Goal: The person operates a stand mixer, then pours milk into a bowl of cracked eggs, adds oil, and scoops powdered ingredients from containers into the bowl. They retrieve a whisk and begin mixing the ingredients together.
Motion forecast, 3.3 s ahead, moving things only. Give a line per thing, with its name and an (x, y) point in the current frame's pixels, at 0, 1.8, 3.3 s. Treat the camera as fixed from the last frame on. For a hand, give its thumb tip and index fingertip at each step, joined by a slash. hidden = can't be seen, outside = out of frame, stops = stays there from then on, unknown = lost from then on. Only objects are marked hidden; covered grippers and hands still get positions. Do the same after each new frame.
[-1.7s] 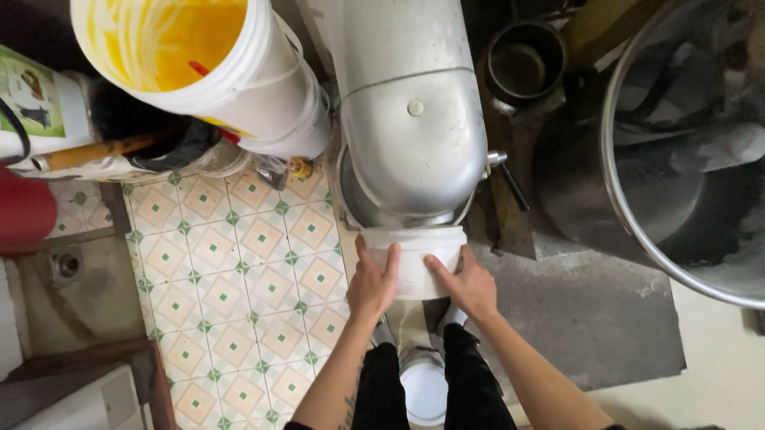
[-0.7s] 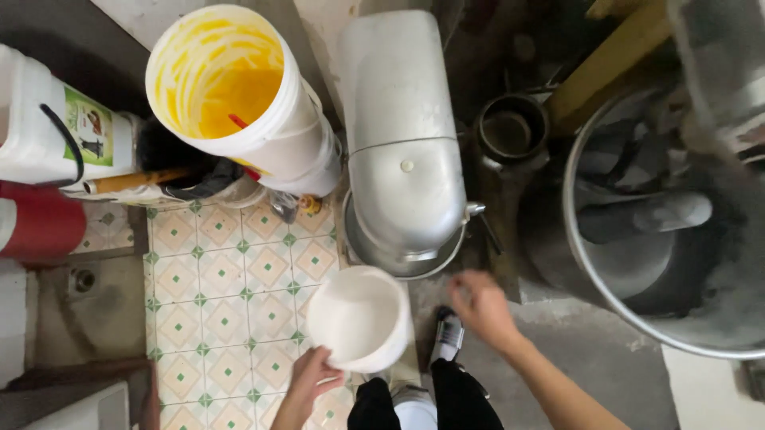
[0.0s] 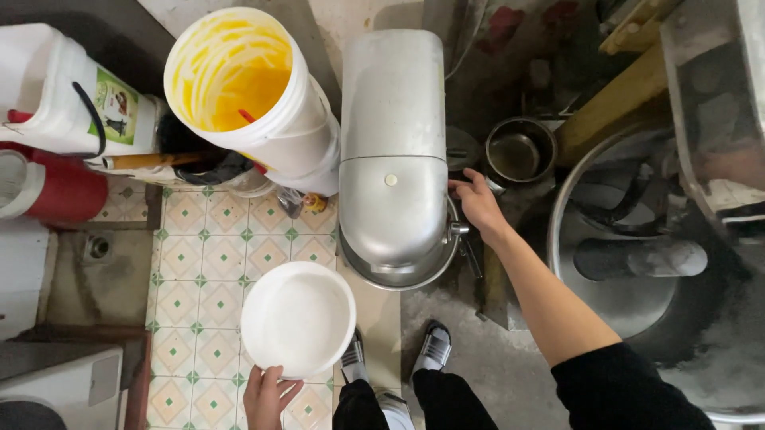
round white plastic tub: (299, 319) hidden outside
right hand: (464, 187)/(467, 171) (476, 306)/(481, 293) outside

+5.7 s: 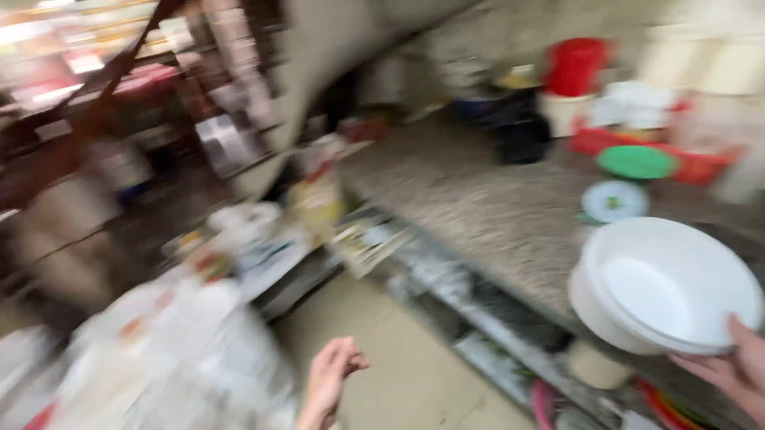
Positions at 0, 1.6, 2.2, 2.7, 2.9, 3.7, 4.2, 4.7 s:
left hand: (354, 345)/(360, 349) (445, 211)/(450, 215) (595, 363)/(634, 380) outside outside outside outside (339, 361)/(349, 367)

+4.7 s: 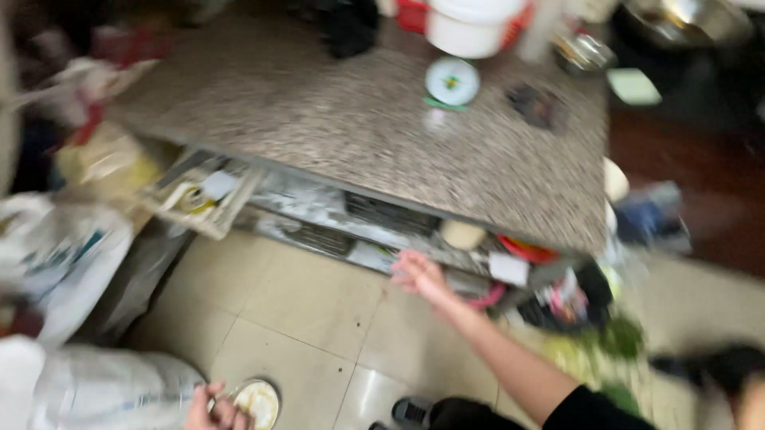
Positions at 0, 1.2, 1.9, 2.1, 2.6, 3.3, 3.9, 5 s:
teal milk carton: outside outside outside outside outside (722, 187) outside outside
left hand: (213, 368)/(229, 366) (561, 195)/(549, 180) (553, 161)/(542, 153) unknown
right hand: (404, 258)/(402, 254) outside outside outside outside outside outside/(427, 417) outside

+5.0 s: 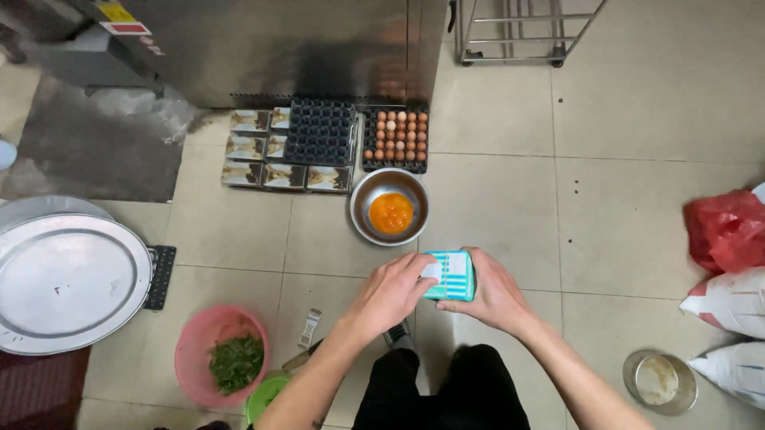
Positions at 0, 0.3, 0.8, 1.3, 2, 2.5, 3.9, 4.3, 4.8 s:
teal milk carton: (449, 276) (437, 243) (431, 233) (420, 222) (432, 226) (437, 225) stops
white carton screw cap: (430, 272) (417, 228) (410, 220) (385, 216) (361, 212) (364, 209) hidden hidden hidden
left hand: (430, 281)/(436, 264) (427, 222)/(402, 244) (419, 225)/(415, 208) (386, 211)/(380, 218) (368, 210)/(360, 214) (371, 207)/(364, 208) (376, 210)/(370, 205) (374, 213)/(371, 208) (371, 213)/(365, 213)
right hand: (437, 309)/(458, 255) (426, 268)/(444, 226) (430, 252)/(437, 222) (416, 235)/(425, 213) (414, 231)/(427, 211) (419, 228)/(430, 209) (420, 229)/(431, 209) (420, 230)/(431, 210) (414, 233)/(428, 212)

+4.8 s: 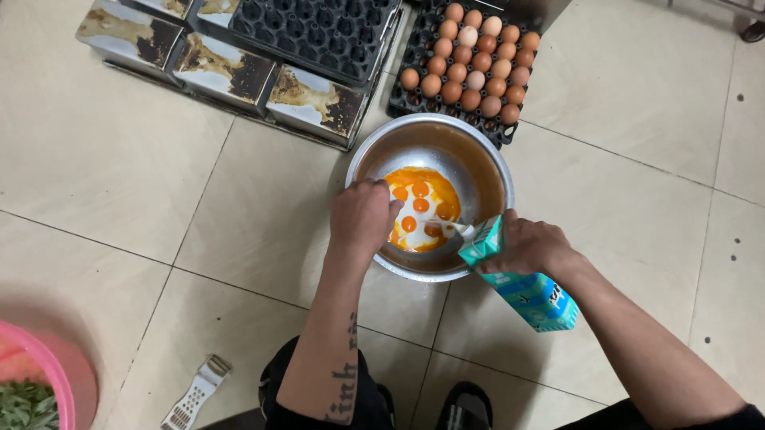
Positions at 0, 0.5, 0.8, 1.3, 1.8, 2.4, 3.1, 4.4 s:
teal milk carton: (520, 275) (515, 274) (517, 273) (500, 255) (494, 254) (523, 256) (559, 140) outside
white carton screw cap: hidden hidden hidden (450, 206) (462, 234) (536, 167) (593, 116) outside
steel bowl with egg yolks: (430, 197) (430, 197) (430, 197) (430, 197) (430, 197) (430, 197) (430, 197) outside
left hand: (397, 207)/(383, 201) (403, 206)/(387, 205) (405, 204)/(391, 197) (456, 210)/(455, 194) (469, 228)/(451, 235) (512, 237)/(499, 225) (434, 217)/(436, 186) outside
right hand: (476, 272)/(510, 235) (474, 267)/(506, 231) (474, 266)/(511, 232) (471, 269)/(512, 225) (476, 279)/(508, 234) (510, 287)/(529, 230) (556, 134)/(597, 147) (550, 250)/(513, 268)

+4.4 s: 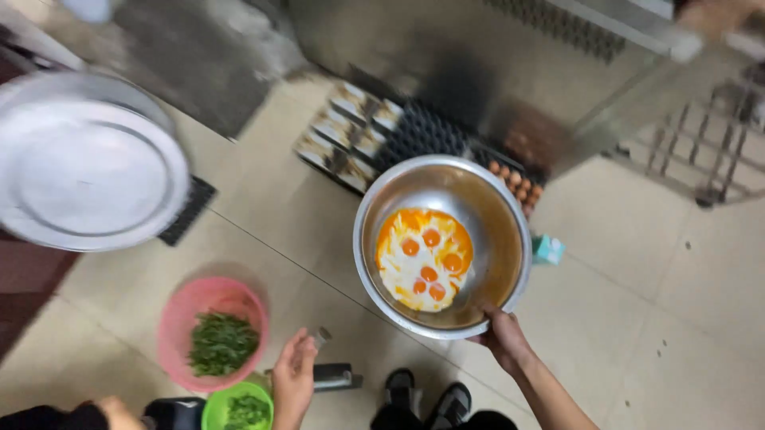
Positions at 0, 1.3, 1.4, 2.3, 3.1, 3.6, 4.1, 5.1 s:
steel bowl with egg yolks: (442, 247) outside outside outside outside outside outside outside
left hand: (310, 347)/(303, 331) outside outside outside outside outside outside outside
right hand: (479, 304)/(472, 307) outside outside outside outside outside outside outside

